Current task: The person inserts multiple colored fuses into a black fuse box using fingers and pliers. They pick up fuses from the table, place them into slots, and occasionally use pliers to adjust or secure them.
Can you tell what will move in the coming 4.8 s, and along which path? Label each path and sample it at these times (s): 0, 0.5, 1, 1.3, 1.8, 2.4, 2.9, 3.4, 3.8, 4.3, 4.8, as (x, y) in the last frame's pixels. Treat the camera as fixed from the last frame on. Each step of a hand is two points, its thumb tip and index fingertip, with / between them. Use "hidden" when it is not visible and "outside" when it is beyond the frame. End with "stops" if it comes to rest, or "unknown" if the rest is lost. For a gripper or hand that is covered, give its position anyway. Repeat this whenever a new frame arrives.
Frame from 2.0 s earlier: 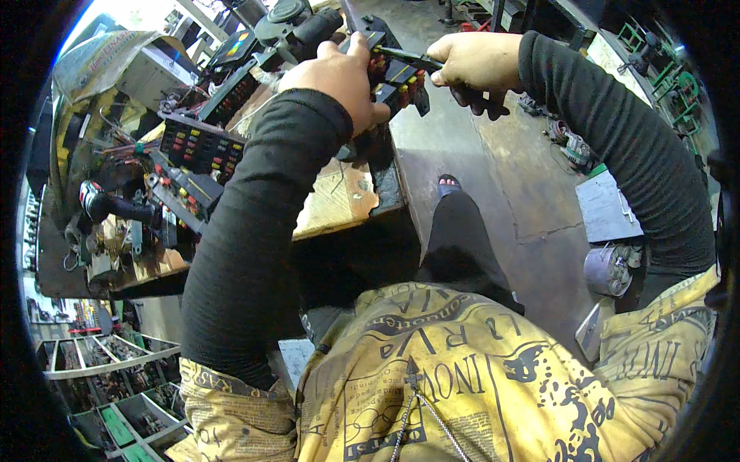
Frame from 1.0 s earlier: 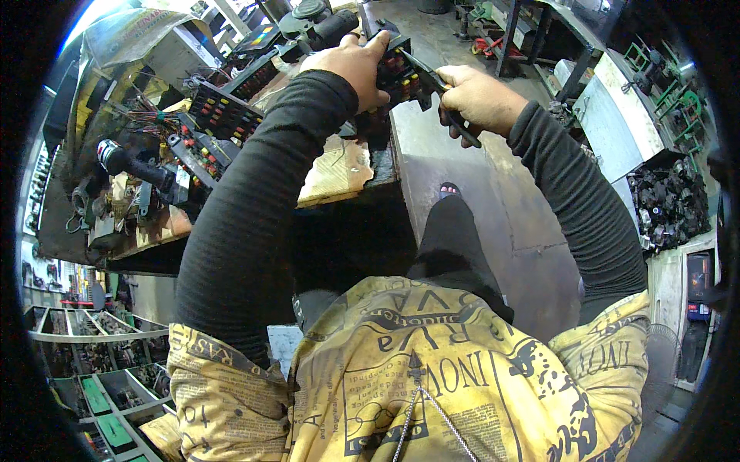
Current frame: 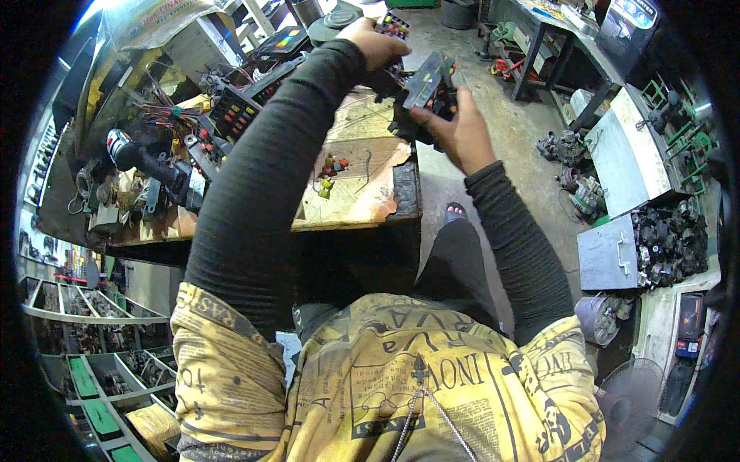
black fuse box assembly: (410, 75) (409, 69) (420, 90) (429, 104) (424, 108) (430, 119) (422, 125) stops
needle-nose pliers: (449, 87) (470, 95) (476, 103) (487, 114) (495, 169) (471, 144) (474, 146) (475, 140) (476, 143) (475, 146) (526, 244)
yellow blade fuse: hidden hidden hidden hidden hidden hidden hidden hidden hidden (449, 113) (511, 205)
left hand: (410, 51)/(384, 38) (401, 68)/(374, 34) (402, 120)/(396, 66) (408, 134)/(414, 80) (407, 135)/(411, 86) (425, 102)/(436, 81) (421, 97)/(438, 85) (429, 96)/(444, 86) (435, 98)/(451, 85) (437, 100)/(454, 92) (427, 99)/(441, 89)
right hand: (410, 109)/(438, 95) (439, 91)/(457, 88) (450, 103)/(465, 98) (465, 122)/(475, 111) (481, 180)/(480, 159) (482, 162)/(479, 153) (492, 162)/(479, 156) (491, 154)/(481, 151) (473, 155)/(471, 155) (471, 160)/(479, 162) (519, 258)/(525, 250)

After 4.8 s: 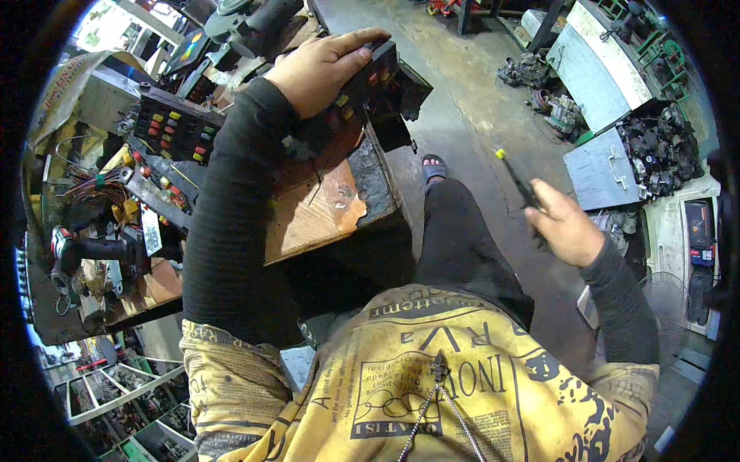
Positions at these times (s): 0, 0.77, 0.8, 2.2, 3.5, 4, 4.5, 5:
needle-nose pliers: (527, 194) (443, 160) (442, 159) (422, 138) (416, 32) (375, 35) (382, 170) (444, 116)
yellow blade fuse: (499, 154) (410, 129) (409, 129) (380, 100) outside (284, 9) (333, 163) (409, 77)
left hand: (363, 55)/(379, 39) (367, 87)/(390, 58) (366, 90)/(391, 61) (355, 128)/(372, 69) (363, 120)/(380, 66) (370, 109)/(391, 69) (336, 103)/(389, 71) (341, 95)/(395, 29)
right hand: (523, 213)/(527, 201) (445, 184)/(445, 150) (445, 183)/(445, 148) (438, 171)/(423, 128) (434, 59)/outside (413, 74)/outside (433, 188)/(406, 158) (457, 146)/(449, 132)

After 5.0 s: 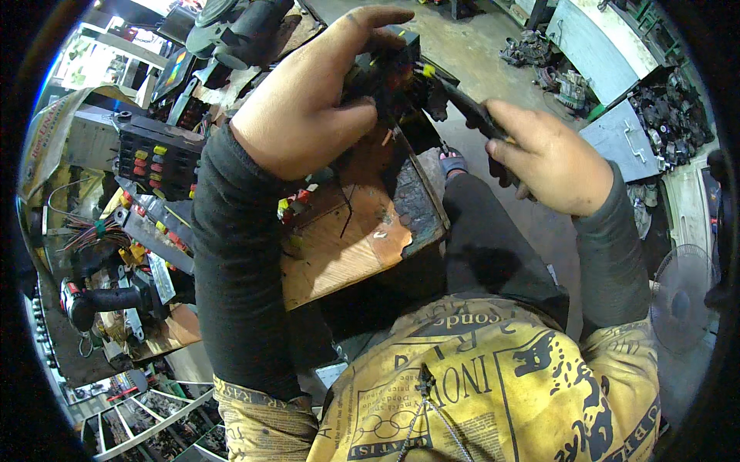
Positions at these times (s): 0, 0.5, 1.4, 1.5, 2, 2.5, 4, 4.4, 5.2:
black fuse box assembly: (391, 81) (393, 79) (407, 89) (410, 89) (402, 97) (362, 111) (388, 106) (398, 95) (396, 98)
needle-nose pliers: (474, 112) (471, 104) (457, 92) (455, 92) (437, 95) (433, 94) (415, 16) (412, 20) (407, 26)
yellow blade fuse: (428, 70) (417, 62) (405, 57) (404, 58) hidden hidden hidden (388, 66) (384, 67)
left hand: (356, 101)/(412, 15) (382, 101)/(408, 5) (386, 72)/(412, 23) (386, 72)/(410, 29) (394, 57)/(395, 23) (379, 51)/(385, 23) (380, 63)/(369, 44) (382, 70)/(371, 51) (380, 70)/(371, 54)
right hand: (493, 146)/(481, 129) (492, 130)/(465, 105) (479, 121)/(459, 94) (474, 120)/(457, 92) (464, 127)/(457, 103) (463, 128)/(459, 104) (394, 67)/(367, 8) (389, 70)/(369, 10) (398, 63)/(379, 7)

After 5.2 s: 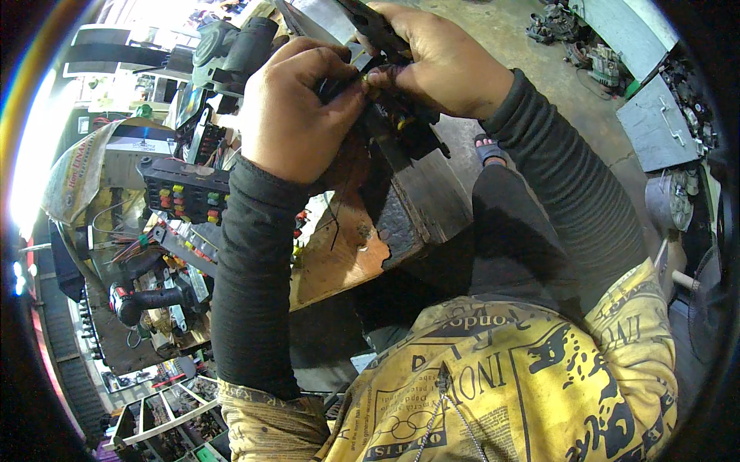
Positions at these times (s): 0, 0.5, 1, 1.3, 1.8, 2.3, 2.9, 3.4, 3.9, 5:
black fuse box assembly: (379, 110) (373, 107) (368, 104) (375, 102) (378, 101) (375, 101) (388, 106) (337, 112) stops
needle-nose pliers: (379, 32) (395, 27) (443, 113) (445, 105) (459, 100) (458, 95) (447, 98) (525, 229) (351, 413) (482, 219)
red blade fuse: hidden hidden hidden hidden hidden hidden hidden (476, 181) (267, 457) (449, 318)
left hand: (357, 85)/(345, 71) (348, 84)/(343, 68) (347, 75)/(349, 57) (349, 68)/(357, 49) (355, 67)/(358, 54) (359, 62)/(369, 44) (357, 60)/(380, 35) (324, 94)/(296, 30) outside (446, 328)/(440, 312)
right hand: (377, 73)/(349, 18) (385, 66)/(365, 17) (453, 139)/(426, 111) (480, 135)/(456, 124) (488, 133)/(443, 94) (476, 127)/(445, 98) (469, 134)/(458, 118) (527, 262)/(527, 225) (384, 404)/(339, 419) (468, 239)/(457, 217)

